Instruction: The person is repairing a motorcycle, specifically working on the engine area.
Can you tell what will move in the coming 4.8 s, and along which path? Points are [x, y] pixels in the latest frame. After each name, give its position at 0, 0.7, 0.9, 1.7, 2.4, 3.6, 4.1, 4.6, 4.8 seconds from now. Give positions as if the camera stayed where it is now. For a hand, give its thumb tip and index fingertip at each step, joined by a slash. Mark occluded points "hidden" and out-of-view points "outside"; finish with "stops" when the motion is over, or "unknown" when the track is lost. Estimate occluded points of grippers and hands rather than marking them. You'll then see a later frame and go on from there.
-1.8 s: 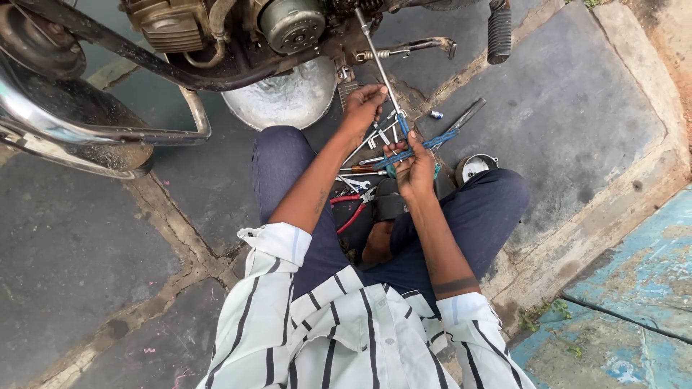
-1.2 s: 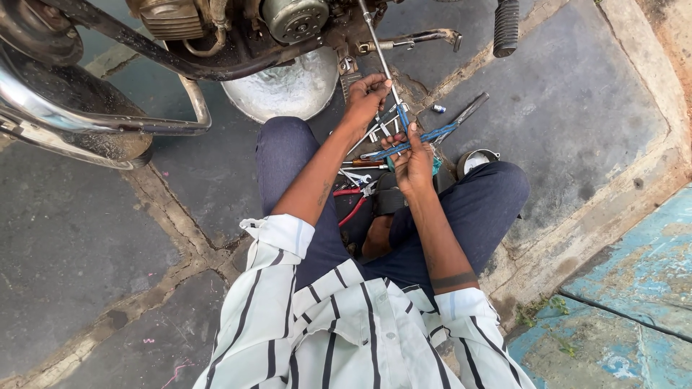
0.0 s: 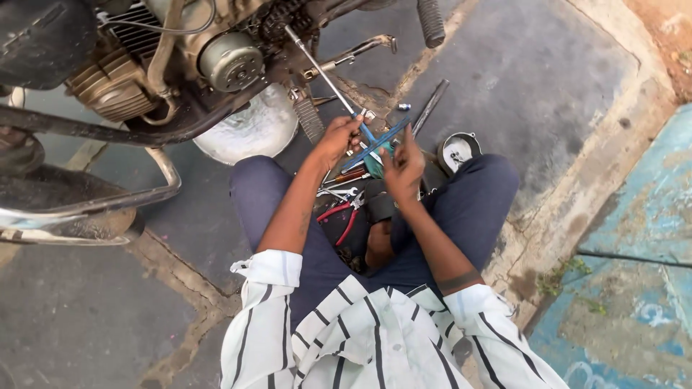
blue T-handle socket wrench: [346, 106] [337, 106] [338, 104] [357, 104] [352, 121] [339, 141] [341, 130] [363, 119] [363, 121]
left hand: [360, 115]/[368, 123] [352, 103]/[355, 111] [351, 104]/[356, 109] [361, 105]/[369, 108] [268, 76]/[278, 74] [268, 141]/[279, 143] [280, 134]/[289, 135] [274, 132]/[281, 135] [277, 134]/[288, 139]
right hand: [385, 153]/[393, 144] [391, 136]/[382, 140] [380, 143]/[383, 139] [387, 138]/[380, 136] [397, 137]/[388, 137] [361, 125]/[368, 130] [361, 116]/[372, 121] [403, 86]/[403, 99] [401, 90]/[400, 103]

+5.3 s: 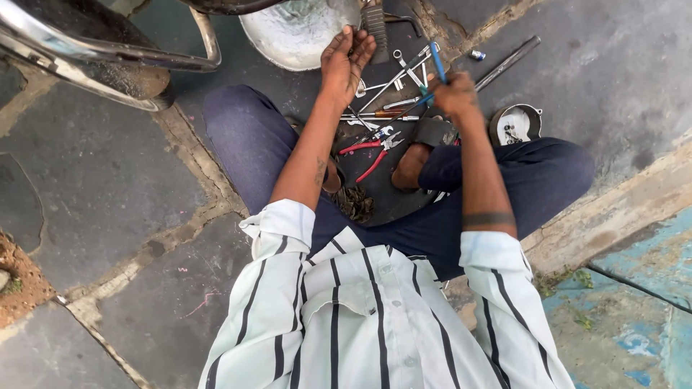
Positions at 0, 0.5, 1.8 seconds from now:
blue T-handle socket wrench: [416, 105] [396, 81] [374, 97]
left hand: [347, 30]/[356, 34] outside outside
right hand: [433, 76]/[437, 87] [424, 54]/[433, 56] outside

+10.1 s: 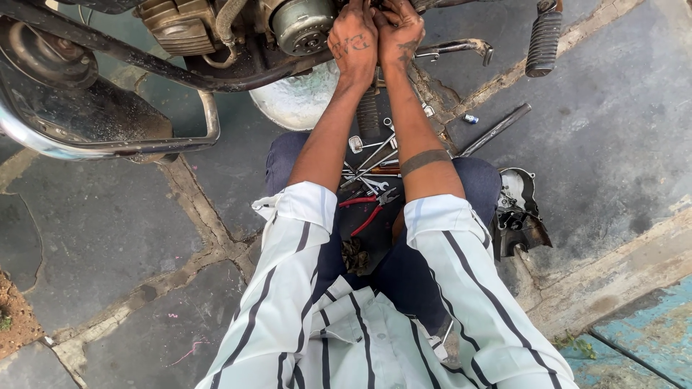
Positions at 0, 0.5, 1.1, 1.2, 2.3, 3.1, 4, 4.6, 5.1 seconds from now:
left hand: [365, 5]/[362, 5] [364, 2]/[364, 6] [366, 3]/[364, 8] [367, 4]/[364, 6] [365, 2]/outside [370, 3]/outside [380, 8]/outside [376, 9]/[370, 3] [377, 6]/[367, 3]

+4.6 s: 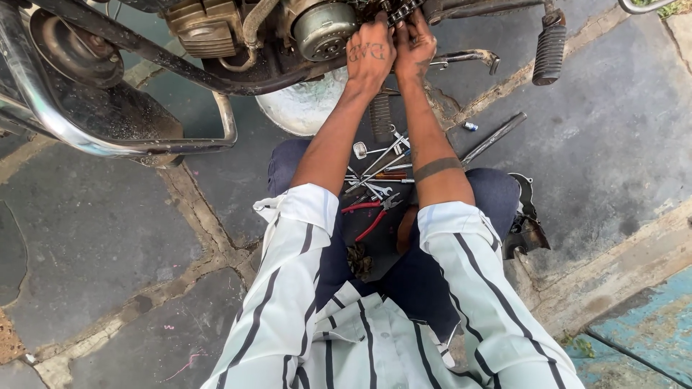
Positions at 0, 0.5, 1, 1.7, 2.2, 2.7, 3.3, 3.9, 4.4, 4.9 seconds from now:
small metal sprocket: [389, 13] [387, 10] [387, 12] [394, 13] [411, 26] [447, 59] [485, 154] [474, 171] [471, 159] [501, 205]
motorcycle drive chain: [404, 11] [403, 8] [404, 10] [412, 8] [383, 6] hidden hidden hidden hidden hidden
left hand: [389, 30]/[382, 24] [389, 27]/[380, 24] [395, 29]/[380, 24] [390, 31]/[385, 18] [396, 26]/[391, 5] [407, 9]/[402, 11] [386, 37]/[386, 34] [392, 46]/[381, 53] [471, 143]/[462, 136] [483, 176]/[476, 181]
right hand: [398, 24]/[410, 2] [395, 22]/[406, 0] [401, 25]/[415, 8] [396, 35]/[409, 16] [407, 33]/[416, 23] [443, 61]/[447, 61] [488, 148]/[487, 155] [486, 169]/[482, 176] [485, 158]/[483, 162] [516, 206]/[510, 208]

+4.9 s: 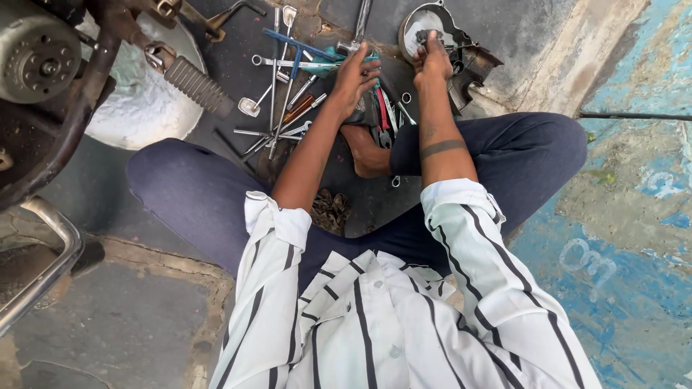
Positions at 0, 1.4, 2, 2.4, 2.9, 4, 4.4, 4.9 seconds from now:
small metal sprocket: [426, 39] [404, 19] [404, 19] hidden hidden hidden hidden hidden
teal cloth rag: [362, 67] [320, 44] [184, 92] [123, 186] [157, 159] [168, 178] [155, 183] [153, 186]
left hand: [366, 46]/[370, 50] [250, 72]/[260, 79] [184, 98]/[205, 84] [111, 212]/[116, 186] [147, 167]/[155, 165] [142, 191]/[148, 185] [160, 204]/[145, 191] [141, 200]/[141, 191]
right hand: [433, 35]/[430, 42] [347, 48]/[346, 43] [170, 116]/[159, 98] [118, 190]/[120, 190] [135, 175]/[143, 171] [185, 170]/[169, 164] [154, 193]/[140, 181] [150, 191]/[138, 189]

